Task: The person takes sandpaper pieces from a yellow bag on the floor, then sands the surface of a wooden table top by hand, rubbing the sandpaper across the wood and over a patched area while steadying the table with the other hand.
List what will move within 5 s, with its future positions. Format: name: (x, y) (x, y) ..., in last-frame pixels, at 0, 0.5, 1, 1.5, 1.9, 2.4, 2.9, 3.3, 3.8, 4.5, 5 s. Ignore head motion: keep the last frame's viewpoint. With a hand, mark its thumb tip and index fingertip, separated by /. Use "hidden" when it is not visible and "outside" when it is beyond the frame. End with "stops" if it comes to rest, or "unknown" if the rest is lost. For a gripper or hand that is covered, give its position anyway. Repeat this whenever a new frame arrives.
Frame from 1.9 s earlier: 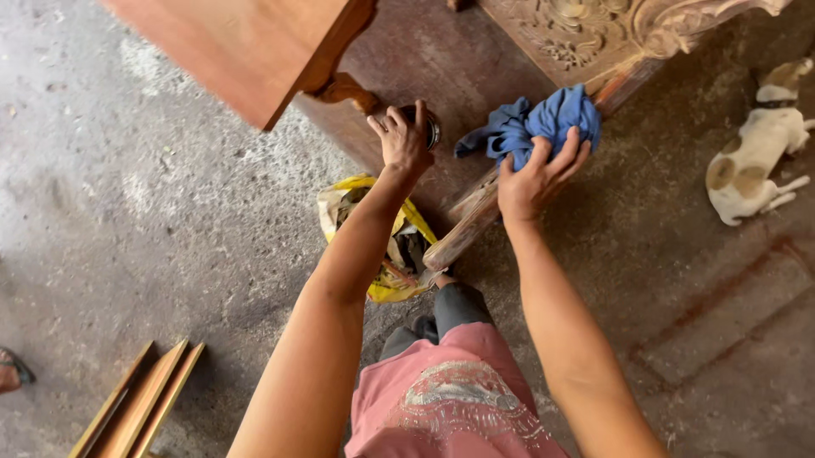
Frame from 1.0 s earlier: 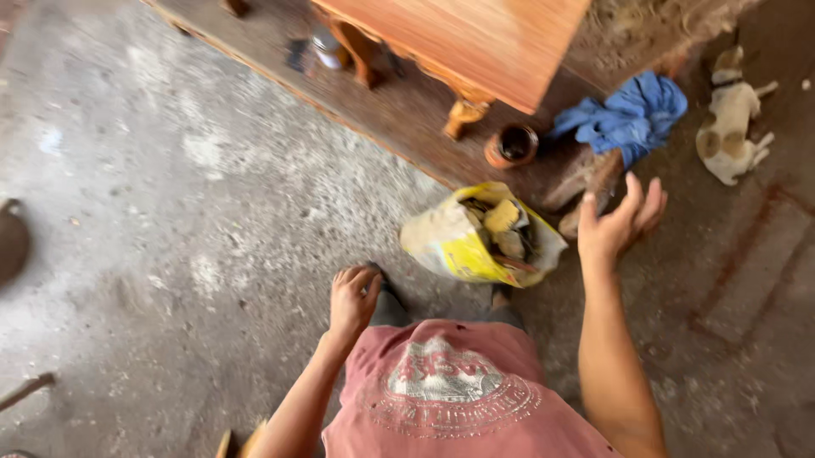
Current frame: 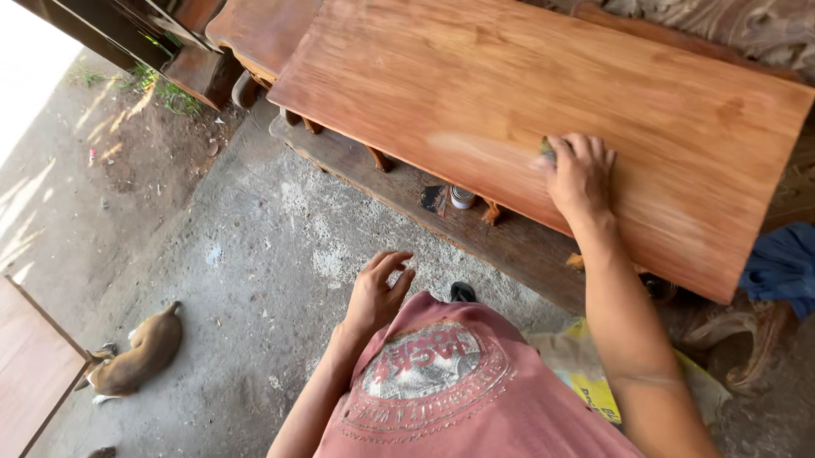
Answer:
dark sandpaper with yellow backing: (550, 151) (457, 195) (571, 205) (521, 198) (458, 178) (537, 190) (581, 185) (526, 175) (596, 218) (530, 206) (409, 167)
left hand: (412, 274)/(411, 257) (434, 194)/(443, 195) (396, 125)/(398, 106) (395, 87)/(390, 58) (394, 85)/(390, 57) (400, 86)/(393, 55) (406, 87)/(397, 63) (403, 83)/(396, 71) (400, 83)/(390, 65) (394, 81)/(380, 67) (404, 151)/(418, 98)
right hand: (537, 159)/(552, 137) (472, 193)/(471, 199) (568, 200)/(574, 200) (510, 201)/(497, 184) (452, 192)/(451, 179) (511, 191)/(524, 171) (561, 186)/(563, 169) (514, 187)/(512, 165) (569, 226)/(561, 201) (540, 229)/(547, 210) (417, 178)/(417, 166)

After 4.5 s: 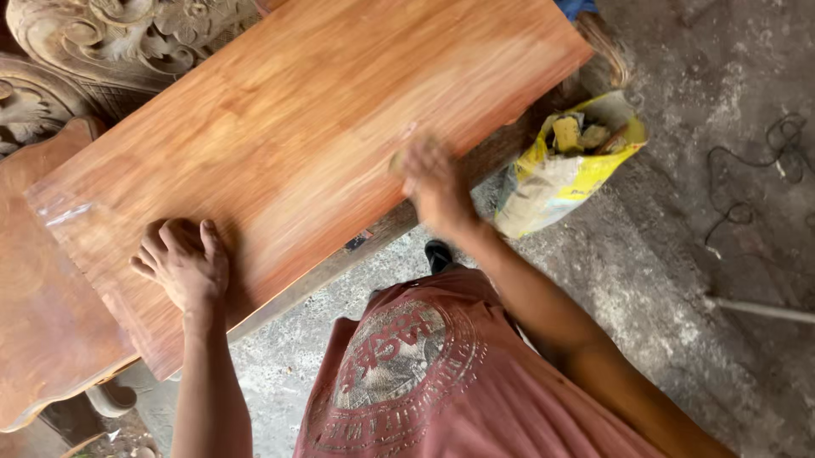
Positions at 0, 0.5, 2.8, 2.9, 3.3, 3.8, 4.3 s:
dark sandpaper with yellow backing: (413, 154) (324, 248) (347, 429) (365, 448) outside (220, 338) (170, 301)
left hand: (210, 218)/(182, 226) (307, 245)/(253, 203) (350, 427)/(353, 425) (363, 450)/(366, 448) outside (260, 322)/(228, 329) (227, 285)/(202, 273)
right hand: (439, 157)/(424, 142) (338, 245)/(326, 239) unknown

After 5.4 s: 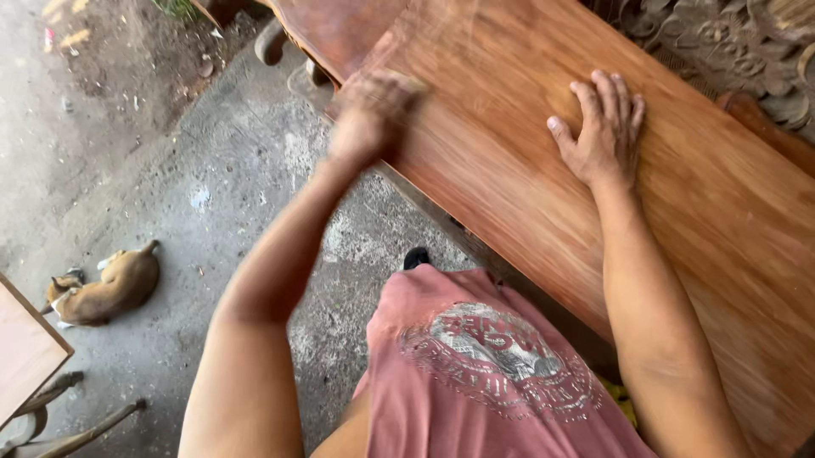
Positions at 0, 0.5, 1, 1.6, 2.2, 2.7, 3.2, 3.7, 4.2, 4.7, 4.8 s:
dark sandpaper with yellow backing: (400, 88) (455, 85) (394, 54) (651, 315) (673, 331) (680, 336) (677, 346) (579, 352) (449, 195) outside outside
small reddish sandpaper piece: hidden hidden hidden hidden hidden (589, 413) outside (630, 352) (497, 164) (515, 42) (504, 2)
left hand: (423, 124)/(441, 97) (453, 122)/(478, 90) (398, 76)/(407, 48) (630, 333)/(650, 318) (655, 354)/(670, 335) (660, 359)/(678, 343) (675, 344)/(677, 333) (603, 340)/(593, 334) (459, 142)/(460, 170) (403, 14)/outside (410, 3)/outside
right hand: (551, 122)/(577, 85) (555, 119)/(577, 85) (543, 305)/(572, 285) (615, 452)/(626, 448) (587, 433)/(601, 436) (591, 413)/(592, 412) outside (635, 350)/(640, 335) (513, 179)/(501, 170) (514, 49)/(511, 25) (500, 9)/outside

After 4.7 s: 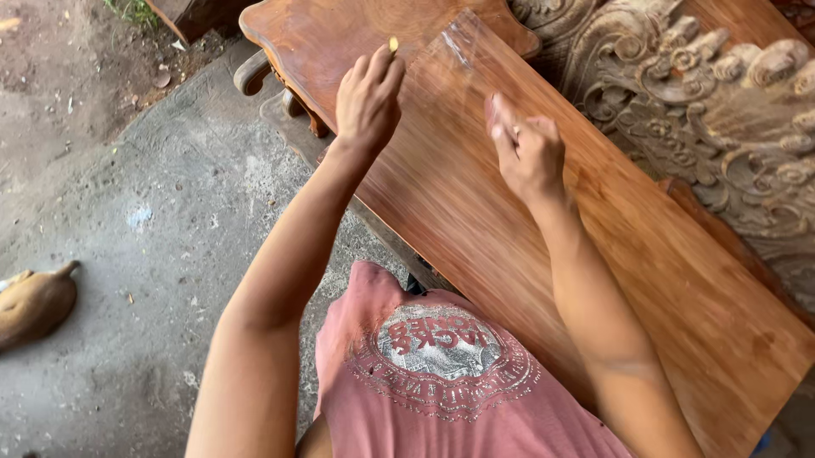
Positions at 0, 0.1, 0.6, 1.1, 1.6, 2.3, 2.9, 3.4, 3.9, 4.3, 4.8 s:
dark sandpaper with yellow backing: (387, 53) (390, 51) (389, 69) (390, 71) (391, 72) (390, 59) stops
small reddish sandpaper piece: (495, 114) (487, 77) (460, 63) (472, 57) (483, 72) (489, 75) (459, 33) (491, 78) (457, 41) (473, 61) (495, 15)
left hand: (393, 77)/(405, 55) (399, 66)/(408, 45) (407, 82)/(408, 66) (409, 87)/(409, 66) (408, 85)/(409, 67) (406, 83)/(407, 51) (406, 89)/(410, 59) (408, 91)/(412, 63) (407, 86)/(410, 62) stops
right hand: (494, 121)/(492, 99) (483, 83)/(476, 62) (456, 80)/(448, 57) (459, 69)/(451, 50) (459, 77)/(447, 57) (474, 78)/(463, 60) (441, 54)/(440, 37) (461, 73)/(450, 56) (451, 71)/(442, 52) (455, 76)/(443, 56) (465, 22)/(463, 9)

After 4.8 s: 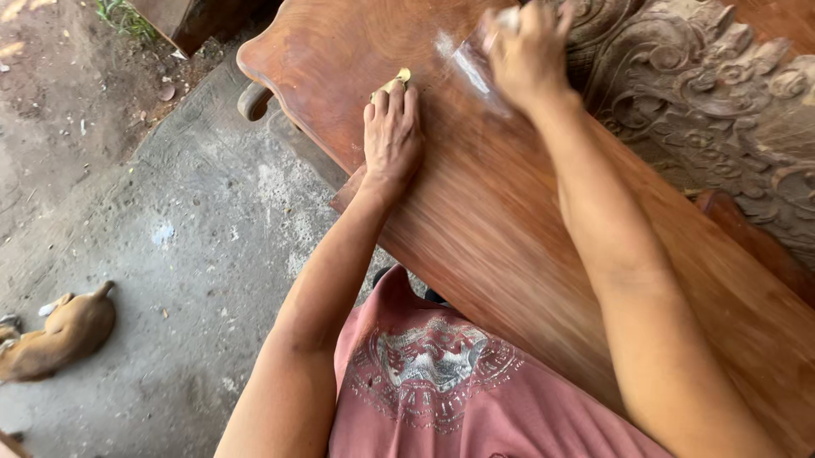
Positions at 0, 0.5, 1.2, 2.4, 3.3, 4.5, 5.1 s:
small reddish sandpaper piece: (507, 22) (509, 89) (505, 71) (472, 39) (484, 73) (490, 71) (472, 53)
right hand: (474, 33)/(470, 16) (460, 82)/(455, 69) (465, 62)/(465, 61) (465, 50)/(464, 52) (474, 79)/(457, 52) (477, 71)/(462, 50) (473, 69)/(458, 44)

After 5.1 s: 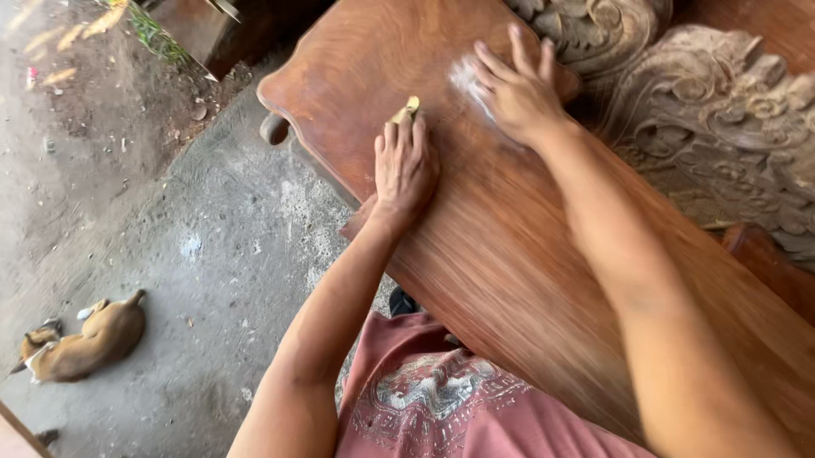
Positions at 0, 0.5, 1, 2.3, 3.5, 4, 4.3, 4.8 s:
dark sandpaper with yellow backing: (406, 111) (407, 108) (408, 108) (670, 435) (418, 71) (403, 59) stops
small reddish sandpaper piece: (486, 79) (521, 103) (488, 75) (516, 120) (529, 143) (533, 137) (533, 138) (505, 102)
left hand: (426, 144)/(419, 111) (426, 146)/(419, 110) (426, 139)/(419, 103) outside/(559, 424) (451, 98)/(433, 66) (447, 93)/(416, 51) (447, 99)/(413, 56) (451, 93)/(417, 53)
right hand: (487, 95)/(472, 70) (497, 97)/(486, 71) (481, 94)/(469, 65) (498, 125)/(499, 100) (493, 135)/(492, 113) (496, 125)/(490, 102) (492, 126)/(487, 104) (486, 114)/(480, 92)

